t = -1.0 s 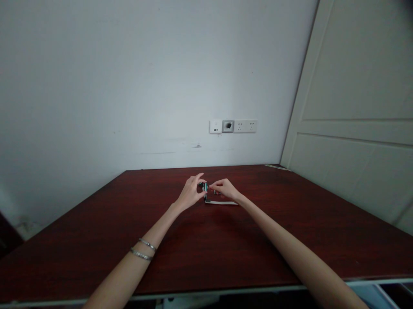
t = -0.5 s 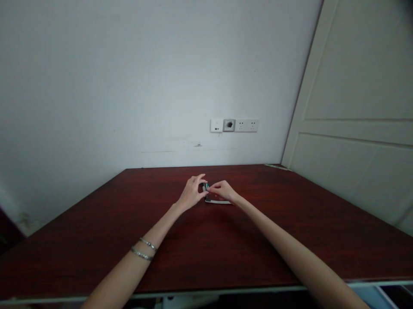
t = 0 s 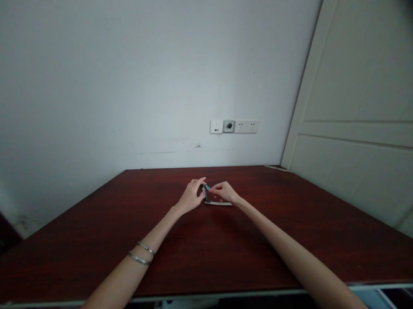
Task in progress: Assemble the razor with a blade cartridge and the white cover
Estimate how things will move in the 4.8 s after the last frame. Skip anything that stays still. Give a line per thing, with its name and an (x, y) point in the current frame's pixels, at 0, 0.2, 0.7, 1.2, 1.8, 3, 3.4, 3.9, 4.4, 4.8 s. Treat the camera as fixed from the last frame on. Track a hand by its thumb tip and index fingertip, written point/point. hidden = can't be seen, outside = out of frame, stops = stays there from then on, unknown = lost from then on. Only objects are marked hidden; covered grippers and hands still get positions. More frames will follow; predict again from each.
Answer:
teal blade cartridge: (208, 188) (208, 188) (207, 194) (207, 191) (208, 191) (218, 186) hidden hidden hidden hidden
left hand: (203, 193)/(207, 179) (203, 190)/(207, 182) (204, 194)/(207, 194) (204, 194)/(206, 194) (204, 193)/(206, 194) (213, 194)/(214, 181) (217, 196)/(219, 184) (218, 194)/(220, 183) (217, 193)/(219, 180) (205, 179)/(211, 176)
right hand: (208, 190)/(210, 194) (210, 190)/(211, 194) (210, 193)/(210, 198) (214, 189)/(212, 189) (213, 190)/(211, 192) (222, 184)/(222, 187) (222, 187)/(222, 189) (223, 189)/(222, 190) (223, 187)/(220, 188) (215, 189)/(216, 190)

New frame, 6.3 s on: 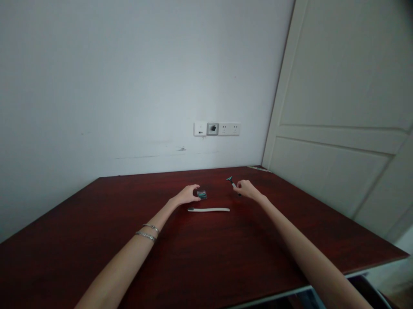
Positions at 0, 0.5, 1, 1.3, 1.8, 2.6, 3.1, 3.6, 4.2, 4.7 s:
silver and black razor handle: (234, 186) (245, 191) (248, 194) hidden hidden (247, 194) stops
white toothbrush: (209, 209) (209, 209) (209, 209) (209, 209) (209, 209) (209, 209) (209, 209) (209, 209) (218, 202) (258, 186)
clear plastic cartridge case: (202, 195) (202, 194) (207, 191) (215, 193) (220, 194) (253, 191) stops
dark blade cartridge: (229, 179) (240, 184) (240, 184) hidden hidden (240, 185) stops
left hand: (200, 200)/(201, 187) (201, 198)/(203, 187) (206, 196)/(206, 185) (215, 201)/(214, 185) (218, 202)/(217, 184) (195, 191)/(198, 186) (192, 191)/(193, 184) (197, 190)/(199, 190) (218, 192)/(217, 197) (207, 196)/(209, 197)
right hand: (234, 188)/(238, 192) (246, 194)/(250, 196) (242, 190)/(247, 193) (226, 199)/(221, 186) (223, 202)/(219, 191) (258, 197)/(249, 187) (259, 197)/(249, 185) unknown

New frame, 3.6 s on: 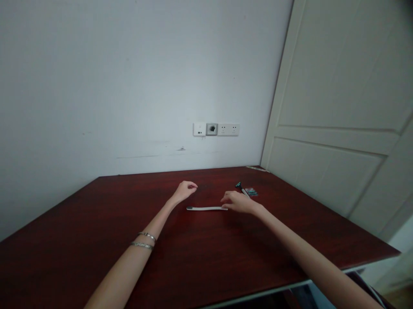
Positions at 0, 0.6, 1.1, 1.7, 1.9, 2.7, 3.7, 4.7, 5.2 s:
white toothbrush: (208, 209) (217, 201) (257, 185) (260, 191) (259, 190) (258, 197) stops
left hand: (196, 189)/(198, 189) (216, 191)/(215, 196) (206, 195)/(207, 196) (199, 193)/(201, 195) (196, 193)/(197, 195) (182, 201)/(180, 194) (183, 203)/(185, 197) (181, 201)/(183, 197) (178, 193)/(182, 191)

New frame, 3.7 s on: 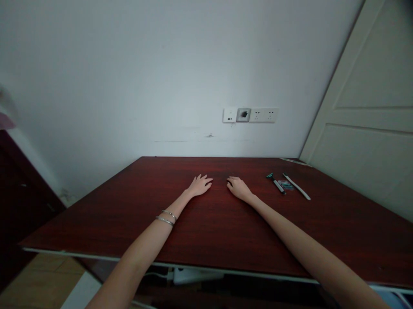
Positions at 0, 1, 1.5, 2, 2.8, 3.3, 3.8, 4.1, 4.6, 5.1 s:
silver and black razor handle: (278, 185) (278, 185) (278, 185) (277, 183) (238, 162) (210, 169) (201, 181) stops
white toothbrush: (297, 186) (297, 186) (297, 186) (297, 186) (297, 186) (297, 186) (297, 186) (302, 184) (295, 180) (296, 177)
dark blade cartridge: (269, 175) (269, 175) (269, 175) (268, 174) (228, 150) (208, 157) (201, 170) (201, 172) (202, 172) (205, 173)
left hand: (211, 184)/(213, 179) (209, 182)/(211, 179) (207, 174)/(210, 174) (215, 175)/(217, 175) (238, 158)/(238, 164) (212, 167)/(210, 171) (203, 177)/(199, 181) stops
right hand: (228, 183)/(226, 180) (258, 166)/(257, 162) (294, 180)/(296, 184) (279, 187)/(284, 190) (238, 168)/(242, 170) (268, 169)/(268, 169) (299, 184)/(303, 185) (297, 186)/(303, 189) (297, 189)/(298, 190) (301, 185)/(300, 190)

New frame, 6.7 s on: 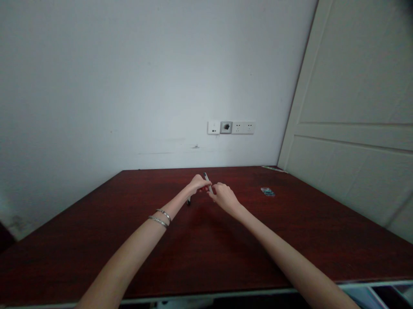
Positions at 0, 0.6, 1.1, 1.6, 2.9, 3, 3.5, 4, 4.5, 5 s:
white toothbrush: (209, 185) (203, 200) (201, 200) (201, 197) stops
clear plastic cartridge case: (268, 191) (268, 191) (268, 191) (268, 191) (216, 189) (215, 189) stops
left hand: (211, 184)/(209, 188) (204, 194)/(203, 194) (204, 196)/(202, 197) (194, 186)/(190, 190) (187, 188)/(186, 192) (188, 188)/(187, 193) (189, 188)/(187, 193) (188, 188)/(188, 193) (187, 189)/(186, 194) (195, 193)/(187, 196)
right hand: (210, 191)/(213, 192) (220, 189)/(225, 194) (240, 184)/(242, 184) (265, 195)/(265, 183) (212, 195)/(214, 183) (212, 196)/(214, 184) (212, 197)/(213, 187) (212, 197)/(213, 187) (215, 189)/(216, 182) (219, 186)/(217, 182)

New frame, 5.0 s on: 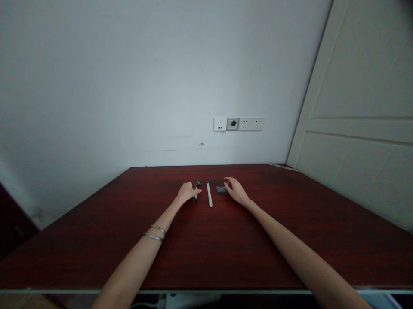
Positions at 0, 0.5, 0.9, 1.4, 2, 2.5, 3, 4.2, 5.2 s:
silver and black razor handle: (196, 193) (195, 191) (204, 182) (213, 187) (214, 193) (214, 195) (217, 193) (218, 182) (206, 175)
dark blade cartridge: (199, 183) (198, 182) (206, 169) (218, 172) (209, 178) (207, 182) hidden (197, 194) (197, 194)
left hand: (201, 191)/(193, 194) (197, 192)/(194, 194) (205, 180)/(203, 186) (214, 186)/(212, 192) (200, 171)/(210, 174) (203, 175)/(213, 176) unknown
right hand: (225, 184)/(223, 179) (225, 184)/(223, 176) (217, 176)/(214, 177) (215, 177)/(210, 181) (211, 178)/(210, 188) (209, 181)/(209, 191) (212, 178)/(212, 188) (214, 174)/(213, 175) (210, 190)/(209, 184)

